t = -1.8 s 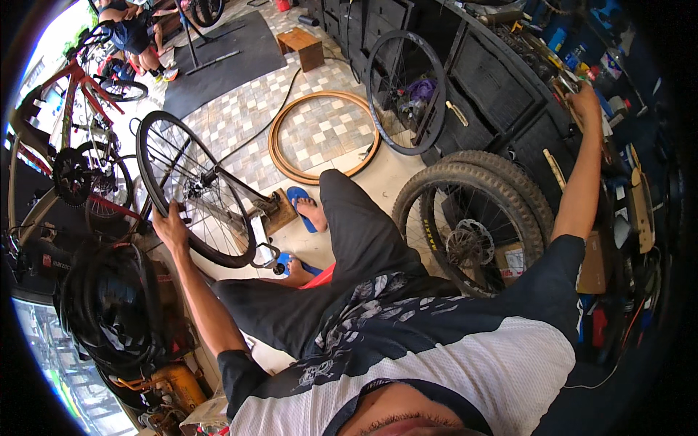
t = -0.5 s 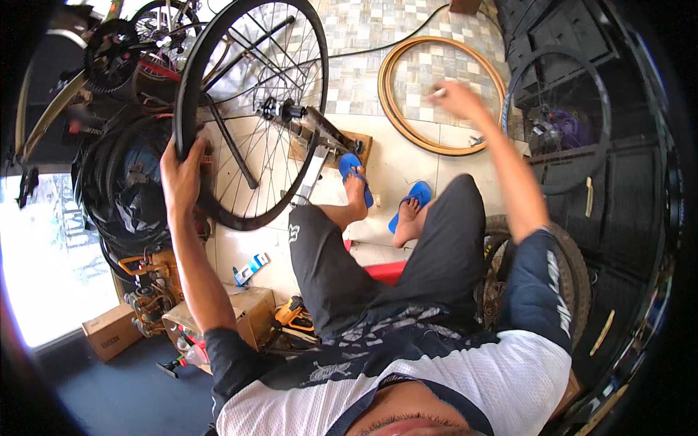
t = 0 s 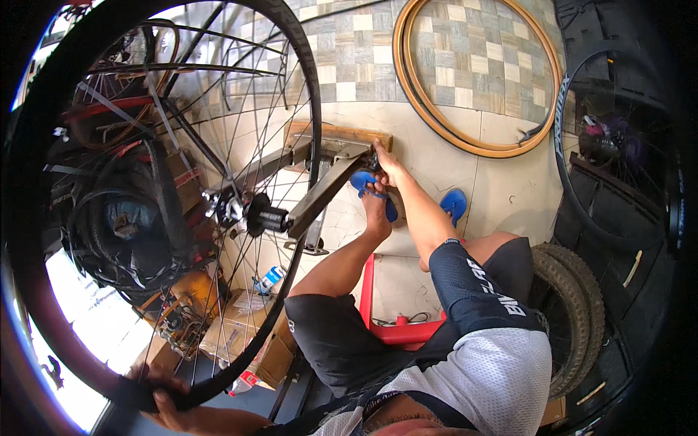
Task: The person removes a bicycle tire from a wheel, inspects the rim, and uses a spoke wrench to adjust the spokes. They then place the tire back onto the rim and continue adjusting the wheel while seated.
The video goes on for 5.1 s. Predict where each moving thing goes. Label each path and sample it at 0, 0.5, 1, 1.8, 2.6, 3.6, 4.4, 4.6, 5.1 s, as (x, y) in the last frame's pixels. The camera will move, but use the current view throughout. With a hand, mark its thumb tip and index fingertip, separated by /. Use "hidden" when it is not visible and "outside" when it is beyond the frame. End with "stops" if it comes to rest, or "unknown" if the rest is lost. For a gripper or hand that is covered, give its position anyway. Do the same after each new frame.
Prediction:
black spoked bicycle wheel: (183, 203) (181, 203) (175, 195) (185, 182) (190, 199) (205, 189) stops
tan-wall bicycle tire: (478, 68) (478, 68) (477, 68) (484, 69) (498, 30) (516, 65) (519, 81) (525, 96) (554, 130)
blue-gray spoked bicycle wheel: (616, 145) (616, 145) (616, 145) (616, 145) (616, 145) (616, 145) (595, 155) (600, 165) (614, 186)
left hand: (151, 392)/(135, 363) (362, 193)/(358, 194) (373, 183)/(374, 189) (178, 313)/(175, 298) (132, 336)/(118, 317) (506, 99)/(454, 74) (481, 119)/(477, 107) (493, 128)/(488, 112) (516, 136)/(515, 122)
right hand: (374, 139)/(370, 164) (402, 145)/(411, 131) (462, 147)/(475, 135) (472, 154)/(476, 142) (501, 90)/(509, 83) (489, 163)/(492, 146) (647, 187)/(658, 188) (649, 197)/(662, 196) (653, 220)/(668, 219)

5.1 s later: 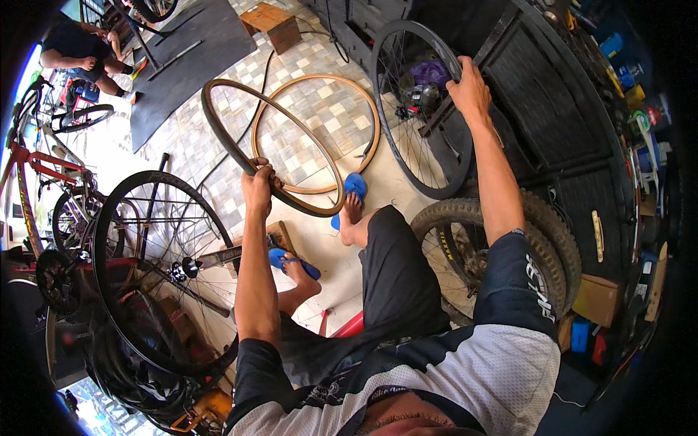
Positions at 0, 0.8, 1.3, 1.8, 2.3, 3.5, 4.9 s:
tan-wall bicycle tire: (274, 147) (301, 138) (372, 99) (423, 191) (440, 185) stops
tan-wall bicycle tire: (315, 134) (315, 134) (315, 134) (315, 134) (315, 134) (266, 96) (290, 225)
left hand: (269, 167)/(266, 162) (305, 129)/(304, 124) (435, 89)/(413, 94) (314, 169)/(322, 171) (285, 266)/(284, 262) (279, 249)/(279, 245) (266, 230)/(272, 224)
right hand: (450, 80)/(461, 58) (443, 86)/(460, 60) (413, 156)/(426, 125) (461, 192)/(472, 168) (356, 173)/(349, 149) (241, 102)/(258, 103) (292, 270)/(289, 245)

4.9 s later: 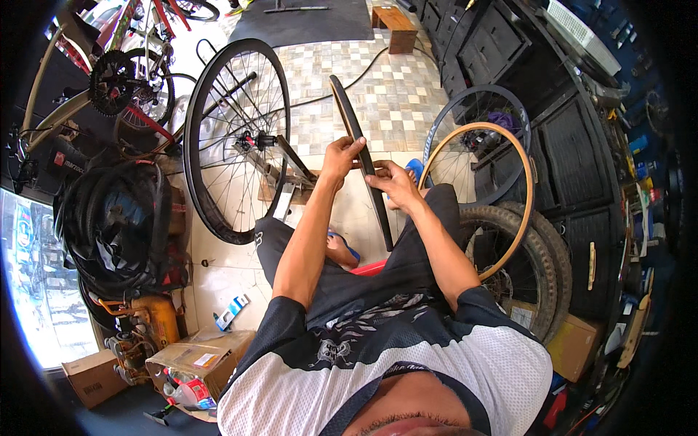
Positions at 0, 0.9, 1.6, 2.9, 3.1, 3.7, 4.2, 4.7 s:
black spoked bicycle wheel: (239, 141) (242, 140) (157, 112) (333, 170) (335, 168) (335, 156) (349, 178) (349, 159)
tan-wall bicycle tire: (361, 161) (371, 163) (384, 156) (394, 157) (394, 157) (387, 155) (382, 151) (363, 149)
left hand: (363, 138)/(362, 142) (220, 104)/(190, 91) unknown
right hand: (366, 177)/(368, 163) (373, 169)/(383, 165) (387, 147)/(394, 146) (398, 146)/(404, 144) (394, 146)/(400, 145) (382, 140)/(396, 137) (383, 136)/(395, 131) (372, 136)/(381, 129)

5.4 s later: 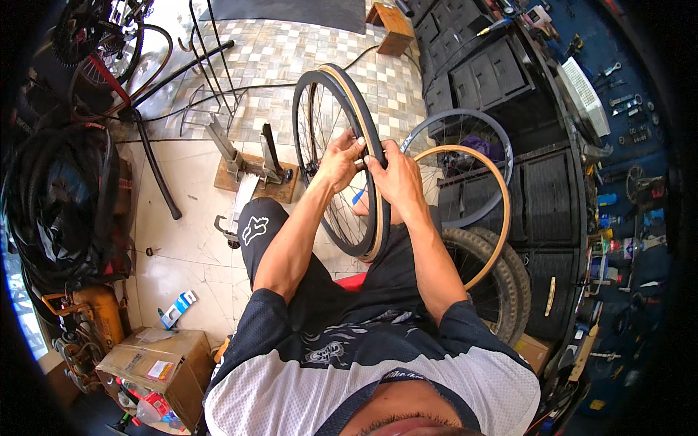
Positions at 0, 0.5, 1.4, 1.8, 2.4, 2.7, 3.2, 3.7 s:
left hand: (362, 138)/(366, 130) (363, 139)/(370, 136) (347, 135)/(360, 143) (342, 137)/(350, 145) (352, 140)/(357, 143) (356, 140)/(360, 143) (364, 141)/(365, 142) (369, 139)/(369, 139)
right hand: (370, 158)/(382, 148) (374, 155)/(387, 149) (365, 161)/(384, 162) (358, 168)/(378, 164) (365, 164)/(376, 164) (367, 164)/(379, 166) (374, 164)/(391, 163) (379, 160)/(389, 161)

